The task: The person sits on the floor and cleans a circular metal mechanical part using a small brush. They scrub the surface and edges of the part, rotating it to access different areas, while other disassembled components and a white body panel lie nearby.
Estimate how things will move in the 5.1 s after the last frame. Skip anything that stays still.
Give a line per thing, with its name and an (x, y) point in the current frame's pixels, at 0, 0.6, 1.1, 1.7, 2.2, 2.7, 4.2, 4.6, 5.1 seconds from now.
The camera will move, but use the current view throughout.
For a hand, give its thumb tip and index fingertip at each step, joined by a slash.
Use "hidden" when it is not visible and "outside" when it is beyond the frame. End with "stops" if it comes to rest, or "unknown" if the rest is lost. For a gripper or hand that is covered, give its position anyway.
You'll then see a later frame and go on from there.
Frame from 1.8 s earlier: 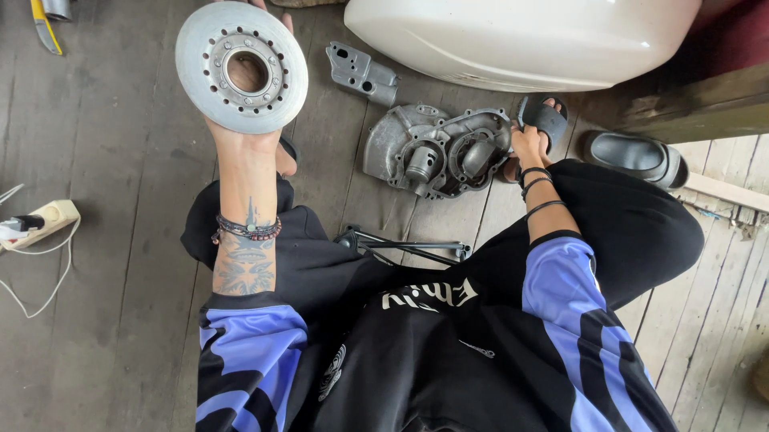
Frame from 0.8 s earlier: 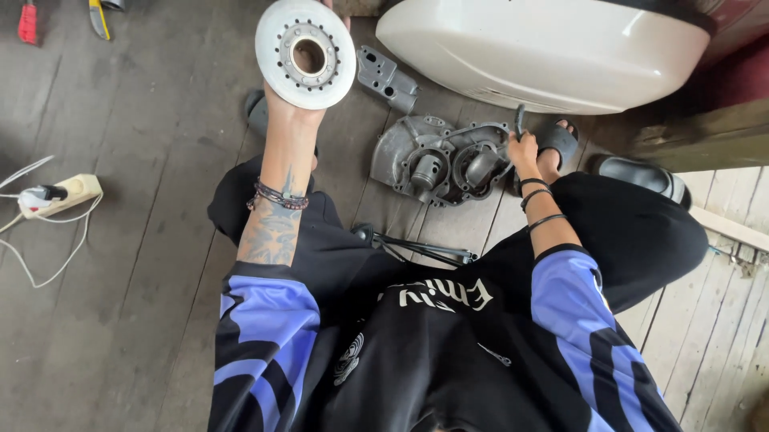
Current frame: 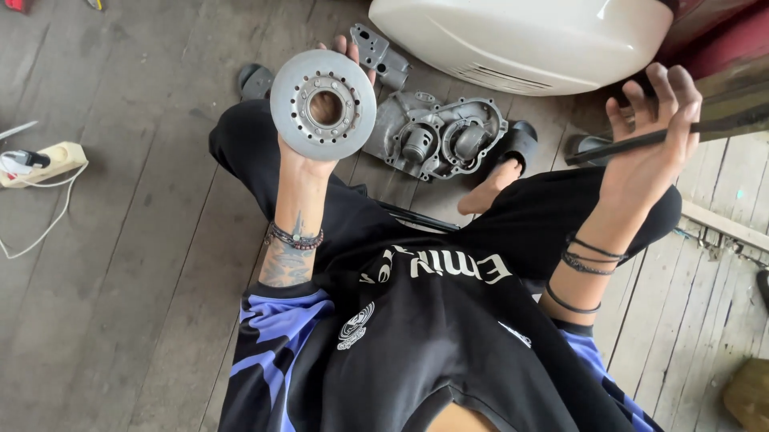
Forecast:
round metal clutch disc with gear: (322, 106) (356, 113) (419, 129) (511, 204) (510, 211) (552, 242) (535, 240) (468, 195) (397, 200)
small black-handled brush: (667, 136) (677, 172) (586, 187) (533, 238) (511, 250) (562, 256) (521, 272) (480, 229) (417, 232)
left hand: (299, 123)/(310, 112) (315, 138)/(325, 129) (486, 107)/(502, 101) (529, 162)/(547, 157) (516, 177)/(538, 172) (570, 211)/(585, 208) (546, 209)/(561, 202) (457, 145)/(500, 138) (386, 156)/(409, 150)
right hand: (694, 106)/(675, 72) (680, 150)/(648, 115) (560, 181)/(547, 149) (523, 238)/(533, 230) (500, 249)/(511, 249) (549, 252)/(560, 258) (510, 273)/(515, 260) (469, 227)/(474, 218) (401, 236)/(411, 225)

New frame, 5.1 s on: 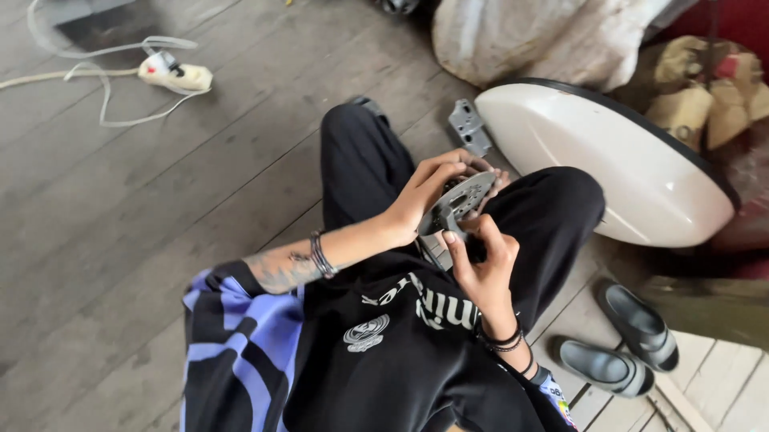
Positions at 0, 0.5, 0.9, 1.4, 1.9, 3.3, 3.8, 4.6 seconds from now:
round metal clutch disc with gear: (458, 203) (426, 207) (415, 205) (418, 197) (429, 195) (411, 196) (412, 200) (417, 201)
small black-handled brush: (461, 235) (438, 248) (430, 252) (438, 246) (461, 239) (436, 244) (437, 245) (445, 243)
left hand: (470, 162)/(489, 168) (432, 168)/(453, 162) (418, 174)/(436, 170) (426, 162)/(448, 162) (413, 153)/(456, 160) (384, 193)/(435, 158) (390, 200)/(440, 162) (393, 200)/(442, 163)
right hand: (447, 231)/(458, 228) (425, 247)/(437, 247) (421, 255)/(431, 254) (428, 245)/(438, 245) (453, 236)/(461, 239) (427, 239)/(436, 242) (431, 239)/(437, 240) (438, 236)/(443, 238)

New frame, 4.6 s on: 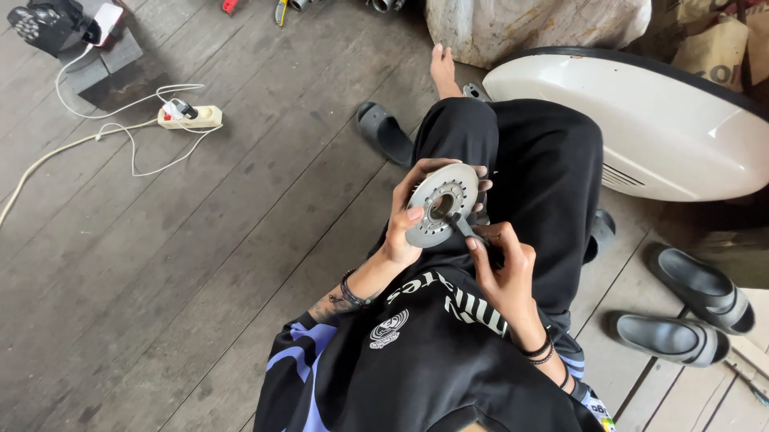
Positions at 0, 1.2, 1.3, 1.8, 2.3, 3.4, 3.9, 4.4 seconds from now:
round metal clutch disc with gear: (442, 205) (433, 205) (432, 205) (425, 203) (432, 198) (438, 210) stops
small black-handled brush: (477, 241) (467, 248) (474, 242) (462, 247) (471, 239) (482, 226) (478, 229) (475, 233)
left hand: (418, 210)/(461, 162) (411, 212)/(453, 163) (410, 215)/(452, 163) (394, 214)/(442, 160) (401, 207)/(447, 158) (419, 227)/(459, 170) stops
right hand: (469, 236)/(475, 236) (459, 244)/(467, 246) (466, 239)/(474, 239) (453, 247)/(462, 246) (464, 239)/(466, 234) (481, 222)/(487, 231) (474, 225)/(481, 233) (470, 229)/(478, 238)

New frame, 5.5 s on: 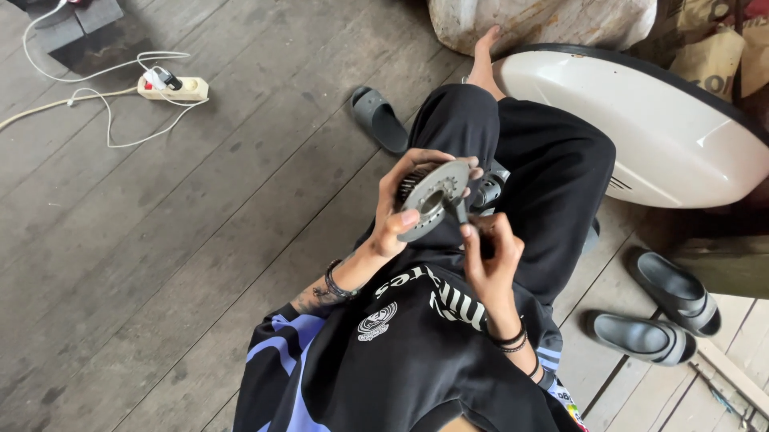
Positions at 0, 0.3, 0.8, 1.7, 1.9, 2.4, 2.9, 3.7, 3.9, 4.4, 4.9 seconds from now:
round metal clutch disc with gear: (433, 199) (434, 200) (435, 200) (431, 203) (435, 210) (448, 214) (445, 210) (436, 195) (427, 196) (429, 194) (434, 198)
small black-handled brush: (469, 226) (466, 228) (462, 230) (460, 231) (482, 217) (490, 217) (464, 232) (441, 234) (433, 235) (434, 227) (439, 221)
left hand: (415, 217)/(456, 157) (420, 220)/(458, 157) (421, 221)/(456, 157) (410, 224)/(450, 165) (413, 227)/(458, 173) (442, 236)/(476, 179) (439, 232)/(474, 170) (413, 202)/(449, 148) (394, 175)/(442, 157) (420, 167)/(444, 155) (443, 176)/(460, 156)
right hand: (464, 220)/(471, 234) (461, 223)/(470, 239) (460, 226)/(469, 241) (458, 230)/(462, 234) (479, 214)/(481, 216) (494, 212)/(493, 213) (456, 228)/(464, 228) (435, 232)/(443, 227) (426, 233)/(433, 231) (428, 226)/(435, 225) (435, 220)/(442, 222)

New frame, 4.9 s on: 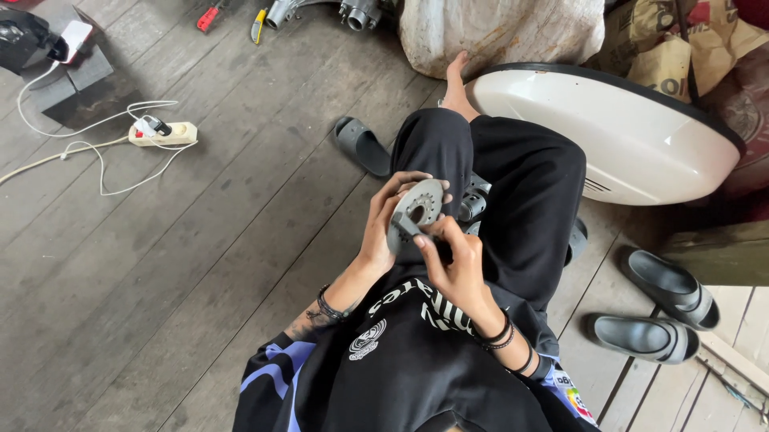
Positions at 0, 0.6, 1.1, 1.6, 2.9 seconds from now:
round metal clutch disc with gear: (415, 216) (431, 213) (426, 210) (423, 209) (413, 208)
small black-handled brush: (422, 238) (435, 221) (435, 233) (431, 236) (440, 225)
left hand: (421, 194)/(435, 174) (412, 196)/(440, 172) (429, 192)/(459, 173) (413, 182)/(443, 174) (389, 182)/(429, 175)
right hand: (418, 236)/(425, 238) (433, 219)/(437, 221) (430, 232)/(436, 232) (428, 237)/(432, 235) (438, 225)/(445, 228)

